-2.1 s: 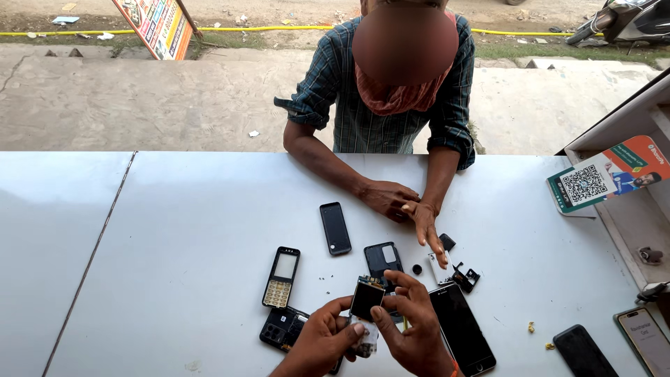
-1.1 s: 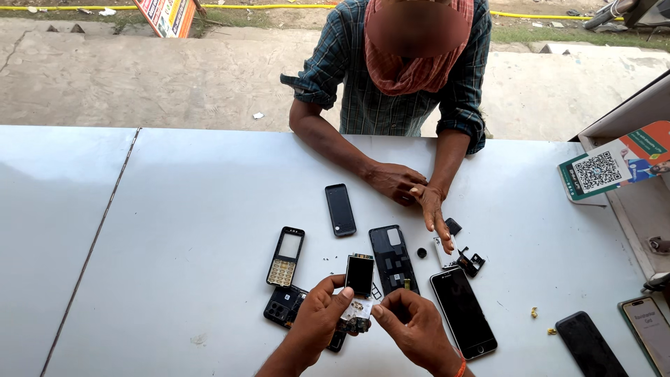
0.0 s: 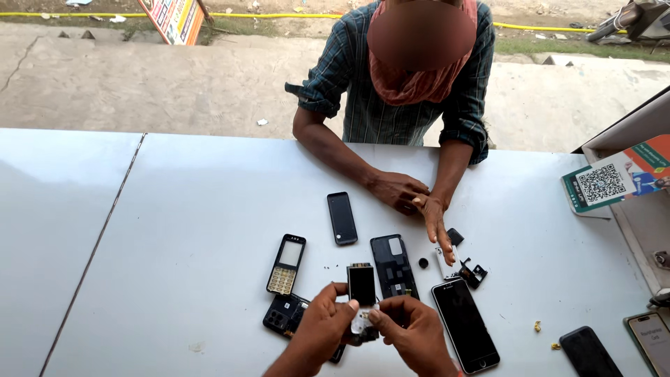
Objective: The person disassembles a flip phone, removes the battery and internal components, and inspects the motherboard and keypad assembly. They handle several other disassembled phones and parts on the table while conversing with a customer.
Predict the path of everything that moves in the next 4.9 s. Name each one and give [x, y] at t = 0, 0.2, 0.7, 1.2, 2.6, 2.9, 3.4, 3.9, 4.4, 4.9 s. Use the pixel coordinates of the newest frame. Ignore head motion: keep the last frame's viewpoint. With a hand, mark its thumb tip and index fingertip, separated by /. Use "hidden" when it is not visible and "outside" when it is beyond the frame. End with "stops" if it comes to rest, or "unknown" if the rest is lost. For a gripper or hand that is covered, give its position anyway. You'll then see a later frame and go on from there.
phone circuit board with screen: [362, 301] [363, 302] [352, 295] [349, 295] [333, 285] [343, 287] [356, 290] [356, 292] [357, 295] [356, 298]
white keypad membrane sheet: [363, 322] [365, 322] [401, 311] [400, 338] [381, 338] [372, 318] [363, 311] [363, 312] [364, 315] [361, 319]
left hand: [355, 302]/[357, 296] [355, 302]/[358, 293] [343, 294]/[342, 286] [341, 295]/[342, 285] [328, 286]/[322, 274] [338, 288]/[337, 274] [348, 301]/[346, 278] [354, 308]/[344, 278] [355, 313]/[346, 280] [351, 315]/[344, 284]
right hand: [375, 310]/[378, 311] [378, 308]/[382, 314] [412, 300]/[410, 307] [407, 323]/[398, 316] [389, 324]/[386, 296] [380, 304]/[384, 293] [373, 301]/[377, 300] [379, 308]/[377, 299] [376, 315]/[378, 303] [375, 317]/[379, 306]

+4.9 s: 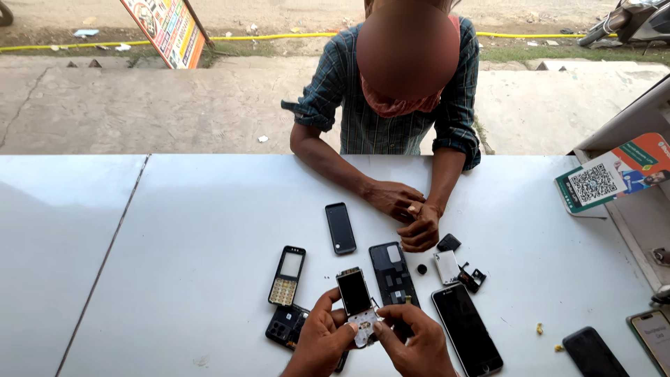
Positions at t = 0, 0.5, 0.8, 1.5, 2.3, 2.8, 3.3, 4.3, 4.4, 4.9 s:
phone circuit board with screen: [358, 307] [342, 302] [343, 300] [321, 300] [319, 301] [320, 304] [320, 304] [339, 306] [339, 304] [343, 299]
white keypad membrane sheet: [364, 328] [349, 320] [351, 319] [331, 318] [329, 319] [330, 321] [330, 321] [348, 324] [348, 321] [351, 317]
left hand: [353, 324]/[346, 293] [337, 315]/[327, 287] [339, 311]/[330, 283] [321, 310]/[307, 286] [318, 314]/[305, 291] [319, 317]/[305, 292] [319, 319]/[304, 294] [336, 319]/[326, 293] [337, 318]/[326, 292] [340, 313]/[330, 284]
right hand: [378, 326]/[382, 315] [389, 330]/[403, 316] [382, 328]/[392, 319] outside [656, 346]/outside [665, 345]/outside [669, 354]/outside [361, 338]/[368, 315] stops

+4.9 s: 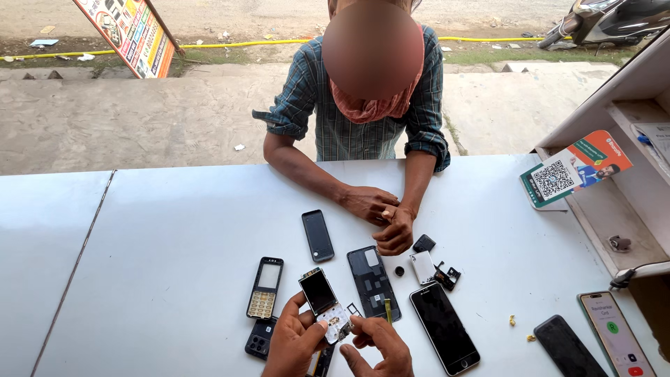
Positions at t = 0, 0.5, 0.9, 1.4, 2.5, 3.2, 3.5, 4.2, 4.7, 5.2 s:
phone circuit board with screen: [325, 306] [329, 309] [332, 311] [339, 319] [338, 320] [343, 325] [345, 328] [341, 326] [343, 328] [345, 330]
white keypad membrane sheet: [334, 323] [337, 328] [341, 330] [346, 339] [346, 341] [348, 346] [349, 350] [346, 347] [347, 350] [349, 353]
left hand: [322, 320]/[312, 292] [326, 325]/[318, 294] [327, 327]/[321, 293] [334, 339]/[327, 303] [337, 339]/[331, 306] [341, 343]/[335, 308] [342, 345]/[337, 310] [338, 343]/[333, 309] [340, 347]/[335, 311] [343, 348]/[338, 312]
right hand: [345, 346]/[353, 318] [357, 339]/[357, 326] [366, 338]/[359, 341] [364, 348]/[363, 354] [367, 345]/[365, 350] [362, 348]/[363, 355] [363, 351]/[366, 358] [363, 347]/[361, 350] stops

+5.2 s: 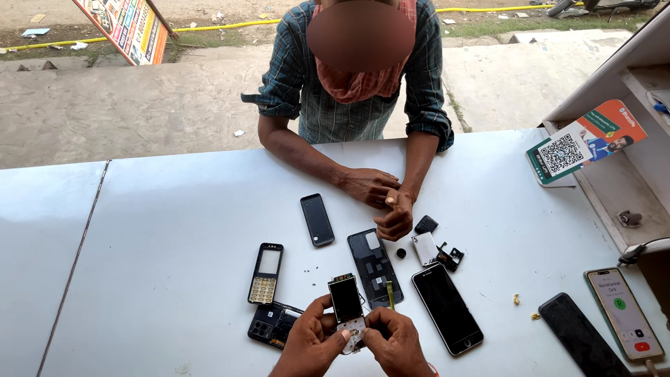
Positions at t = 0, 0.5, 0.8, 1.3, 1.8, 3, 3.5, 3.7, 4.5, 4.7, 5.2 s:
right hand: [366, 332]/[366, 333] [367, 335]/[370, 338] [368, 335]/[371, 340] [372, 329]/[369, 332] [368, 328]/[368, 330] [367, 319]/[366, 330] [368, 324]/[377, 335] [365, 324]/[373, 337] [361, 332]/[349, 337] stops

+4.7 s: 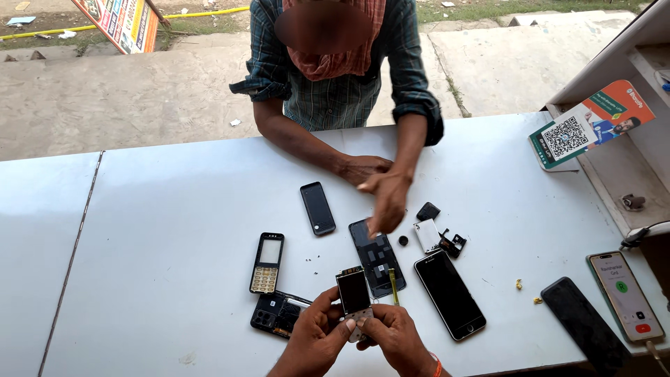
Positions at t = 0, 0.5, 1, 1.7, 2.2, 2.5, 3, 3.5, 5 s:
phone circuit board with screen: [356, 305] [357, 308] [358, 309] [349, 298] [350, 298] [343, 297] [346, 300] [331, 310] [334, 287]
white keypad membrane sheet: [359, 325] [359, 328] [359, 330] [355, 318] [356, 318] [351, 317] [359, 319] [342, 330] [378, 300]
left hand: [353, 322]/[351, 290] [352, 326]/[351, 292] [354, 327]/[353, 292] [346, 315]/[341, 285] [348, 318]/[340, 286] [344, 317]/[335, 283] [342, 307]/[337, 289] [325, 318]/[324, 298] [329, 290]/[328, 276]
right hand: [364, 318]/[352, 323] [362, 320]/[352, 326] [364, 319]/[354, 328] [373, 314]/[363, 321] [371, 311]/[360, 320] [368, 313]/[363, 311] [370, 312]/[369, 314] [355, 325]/[355, 331] [393, 306]/[387, 296]

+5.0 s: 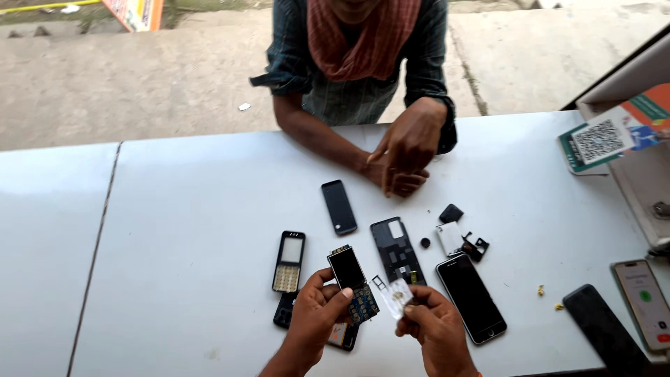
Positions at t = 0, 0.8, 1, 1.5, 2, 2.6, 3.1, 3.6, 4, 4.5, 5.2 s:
phone circuit board with screen: [353, 285] [365, 277] [367, 282] [368, 293] [367, 300] [366, 297] [375, 311] [365, 299] [367, 306] [370, 305] [358, 283]
white keypad membrane sheet: [396, 298] [421, 338] hidden hidden hidden hidden hidden hidden hidden hidden hidden
left hand: [349, 288]/[346, 273] [361, 285]/[355, 261] [360, 288]/[356, 262] [348, 283]/[375, 275] [342, 284]/[379, 272] [342, 285]/[376, 272] [352, 299]/[386, 285] [340, 290]/[372, 275] [342, 294]/[373, 278] [347, 297]/[376, 282] [337, 274]/[363, 263]
right hand: [411, 305]/[404, 294] [412, 313]/[398, 308] [396, 316]/[394, 329] [404, 328]/[403, 347] [404, 341]/[399, 360] [398, 361]/[395, 340] [384, 363]/[395, 368] [393, 361]/[391, 347] [388, 368]/[395, 331] [396, 365]/[397, 333] [384, 339]/[388, 308]

